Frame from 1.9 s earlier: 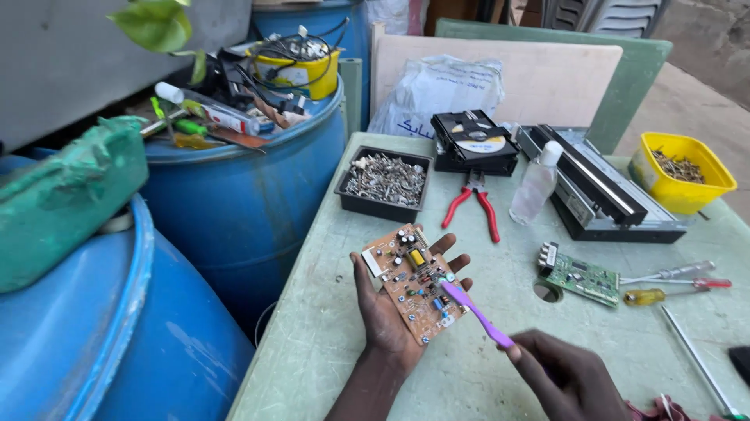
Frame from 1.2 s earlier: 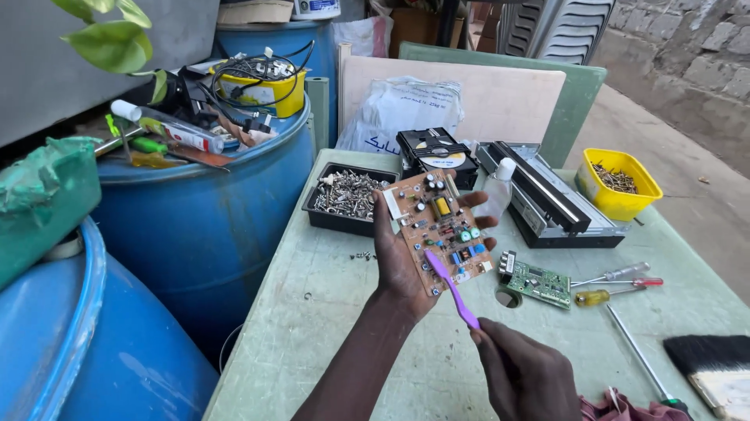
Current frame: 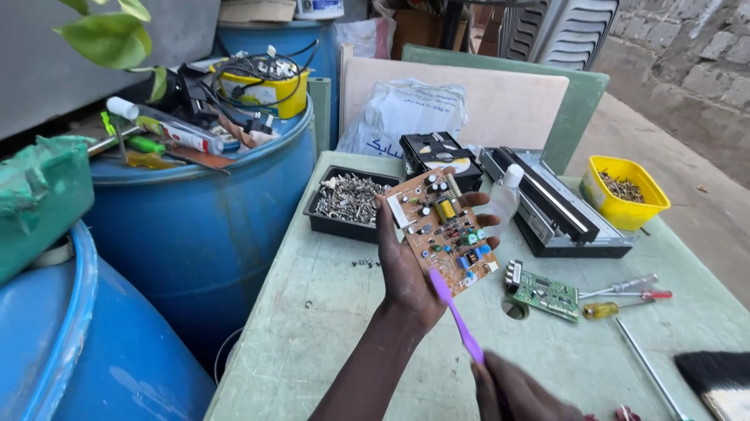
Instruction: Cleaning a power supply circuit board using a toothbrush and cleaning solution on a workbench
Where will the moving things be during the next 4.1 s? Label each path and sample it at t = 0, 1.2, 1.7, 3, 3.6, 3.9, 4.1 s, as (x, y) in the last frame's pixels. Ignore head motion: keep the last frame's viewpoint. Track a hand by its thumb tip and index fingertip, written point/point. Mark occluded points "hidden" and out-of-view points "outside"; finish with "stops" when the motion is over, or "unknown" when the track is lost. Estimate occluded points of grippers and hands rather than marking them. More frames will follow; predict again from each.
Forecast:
brown power supply circuit board: (442, 232) (423, 274) (395, 290) (404, 294) (389, 297) (392, 293) (406, 297)
purple toothbrush: (458, 318) (462, 341) (462, 346) (474, 342) (455, 346) (473, 346) (490, 342)
left hand: (375, 200)/(455, 173) (362, 239)/(437, 220) (335, 268)/(398, 241) (346, 265)/(415, 241) (330, 275)/(386, 248) (332, 271)/(393, 245) (346, 268)/(417, 248)
right hand: (476, 362)/(479, 355) (486, 386)/(487, 375) (483, 392)/(481, 389) (492, 386)/(483, 400) (475, 385)/(483, 390) (498, 390)/(493, 392) (516, 387)/(506, 388)

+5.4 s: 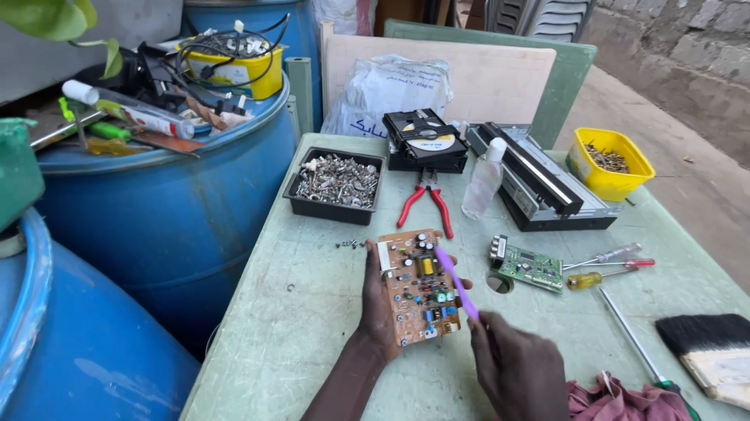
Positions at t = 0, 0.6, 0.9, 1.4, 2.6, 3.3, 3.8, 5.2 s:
brown power supply circuit board: (417, 288) (415, 287) (419, 290) (420, 289) (418, 292) (413, 291) (409, 289) (387, 280)
purple toothbrush: (458, 284) (474, 293) (447, 282) (468, 270) (469, 278) (465, 296) (465, 291) (460, 306)
left hand: (367, 242)/(445, 253) (361, 241)/(444, 251) (369, 243)/(440, 242) (369, 241)/(455, 262) (368, 247)/(449, 262) (360, 250)/(429, 246) (353, 253)/(423, 246) (328, 254)/(387, 231)
right hand: (474, 327)/(473, 321) (495, 339)/(493, 340) (469, 319)/(470, 321) (495, 269)/(475, 261) (475, 273)/(481, 277) (471, 289)/(474, 293) (475, 284)/(477, 288) (467, 305)/(471, 304)

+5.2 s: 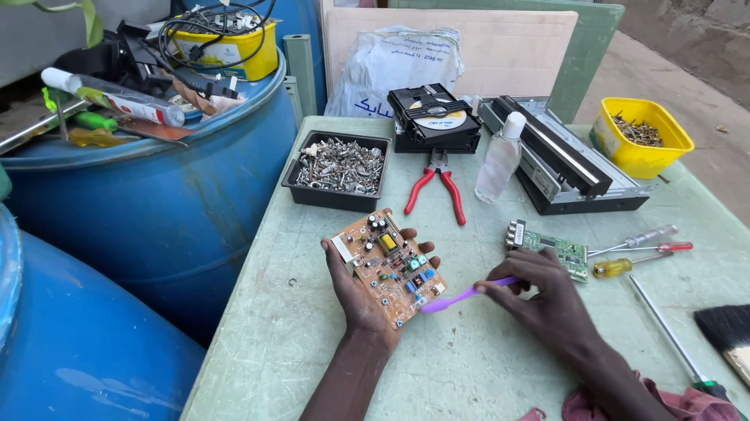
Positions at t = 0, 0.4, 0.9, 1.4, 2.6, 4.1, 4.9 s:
brown power supply circuit board: (388, 268) (386, 265) (381, 265) (383, 265) (458, 248) (469, 251) (470, 250)
purple toothbrush: (468, 294) (455, 299) (463, 292) (438, 312) (482, 285) hidden hidden
left hand: (323, 242)/(388, 216) (322, 243)/(382, 214) (315, 246)/(375, 213) (322, 244)/(380, 213) (419, 265)/(432, 253) (443, 280)/(454, 263) (441, 279)/(453, 264)
right hand: (476, 293)/(480, 291) (462, 297)/(470, 296) (471, 292)/(471, 291) (442, 308)/(447, 317) (518, 272)/(485, 250) (502, 275)/(496, 269) (500, 276)/(499, 272)

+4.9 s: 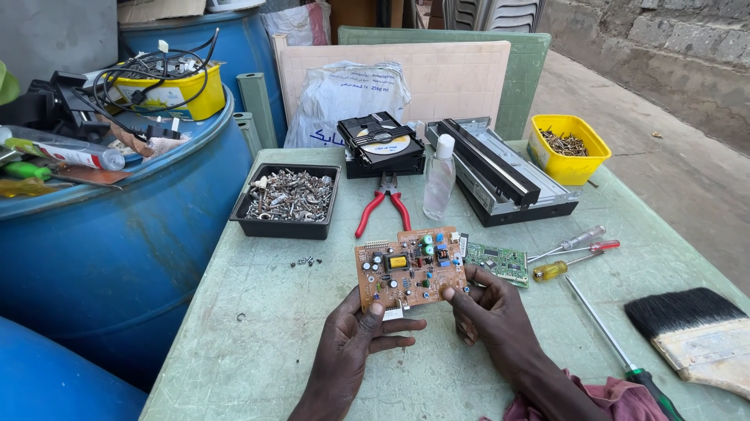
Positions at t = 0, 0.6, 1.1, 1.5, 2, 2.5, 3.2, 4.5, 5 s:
left hand: (381, 300)/(397, 284) (393, 306)/(404, 281) (396, 311)/(407, 279) (393, 307)/(402, 277) (390, 305)/(398, 277) (385, 301)/(396, 278) (376, 297)/(391, 276) (391, 305)/(399, 274) (393, 306)/(402, 275)
right hand: (442, 291)/(442, 287) (436, 295)/(441, 276) (435, 292)/(442, 268) (435, 294)/(444, 267) (451, 285)/(450, 288) (446, 289)/(447, 290) (465, 290)/(440, 285) (434, 295)/(440, 268) (448, 283)/(448, 284)

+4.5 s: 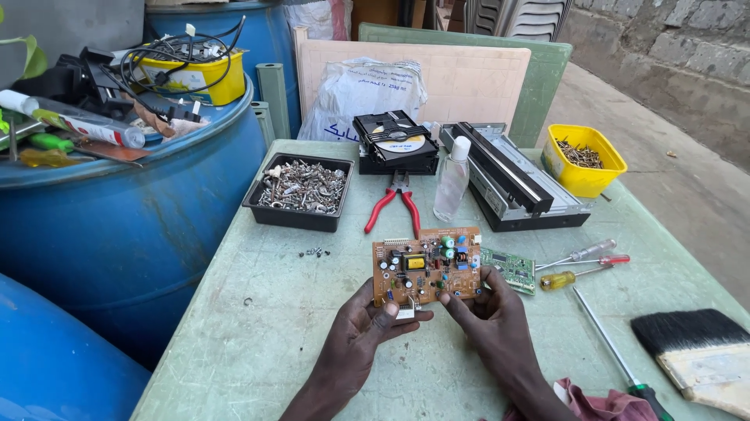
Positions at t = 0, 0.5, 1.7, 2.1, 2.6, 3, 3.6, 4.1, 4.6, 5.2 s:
brown power supply circuit board: (427, 268) (427, 270) (419, 269) (422, 270) (411, 276) (416, 287) (416, 295) (306, 274) (352, 287) (350, 289)
purple toothbrush: hidden hidden hidden hidden hidden hidden hidden (404, 325) (417, 310) (417, 300)
left hand: (399, 301)/(408, 272) (401, 303)/(411, 274) (391, 297)/(389, 265) (398, 297)/(398, 265) (382, 290)/(383, 261) (389, 298)/(397, 268) (390, 302)/(396, 271) (281, 251)/(296, 245) (337, 254)/(343, 248) (340, 255)/(345, 251)
right hand: (441, 295)/(449, 269) (456, 285)/(455, 286) (472, 291)/(447, 277) (454, 291)/(454, 286) (469, 282)/(460, 265) (474, 281)/(468, 261) (464, 284)/(459, 279) (415, 305)/(422, 318) (437, 333)/(443, 354) (436, 334)/(430, 341)

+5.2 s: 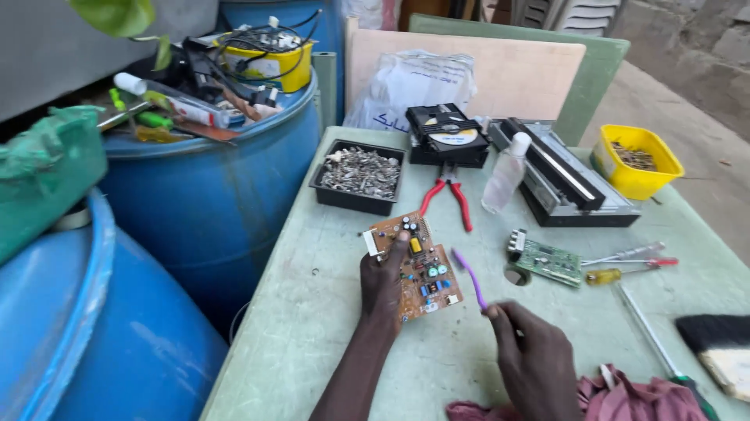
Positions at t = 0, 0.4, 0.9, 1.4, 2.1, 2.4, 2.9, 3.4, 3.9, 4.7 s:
brown power supply circuit board: (412, 267) (425, 268) (420, 268) (412, 263) (408, 262) (409, 263) (420, 261) (433, 262) (449, 260) (483, 257)
purple toothbrush: (473, 281) (459, 262) (458, 264) (442, 269) (439, 275) (438, 277) (454, 253) (475, 247) (508, 253) (516, 252)
left hand: (406, 234)/(408, 232) (421, 234)/(412, 244) (415, 233)/(405, 242) (413, 235)/(418, 232) (403, 233)/(411, 228) (408, 240)/(413, 236) (421, 244)/(402, 216) (427, 246)/(408, 221) (400, 238)/(435, 223) (462, 265)/(462, 244)
right hand: (492, 312)/(483, 319) (477, 297)/(469, 272) (477, 300)/(470, 271) (450, 328)/(449, 280) (456, 314)/(444, 286) (459, 318)/(445, 287) (463, 284)/(456, 269) (484, 275)/(482, 269) (492, 283)/(487, 285) (508, 248)/(493, 248)

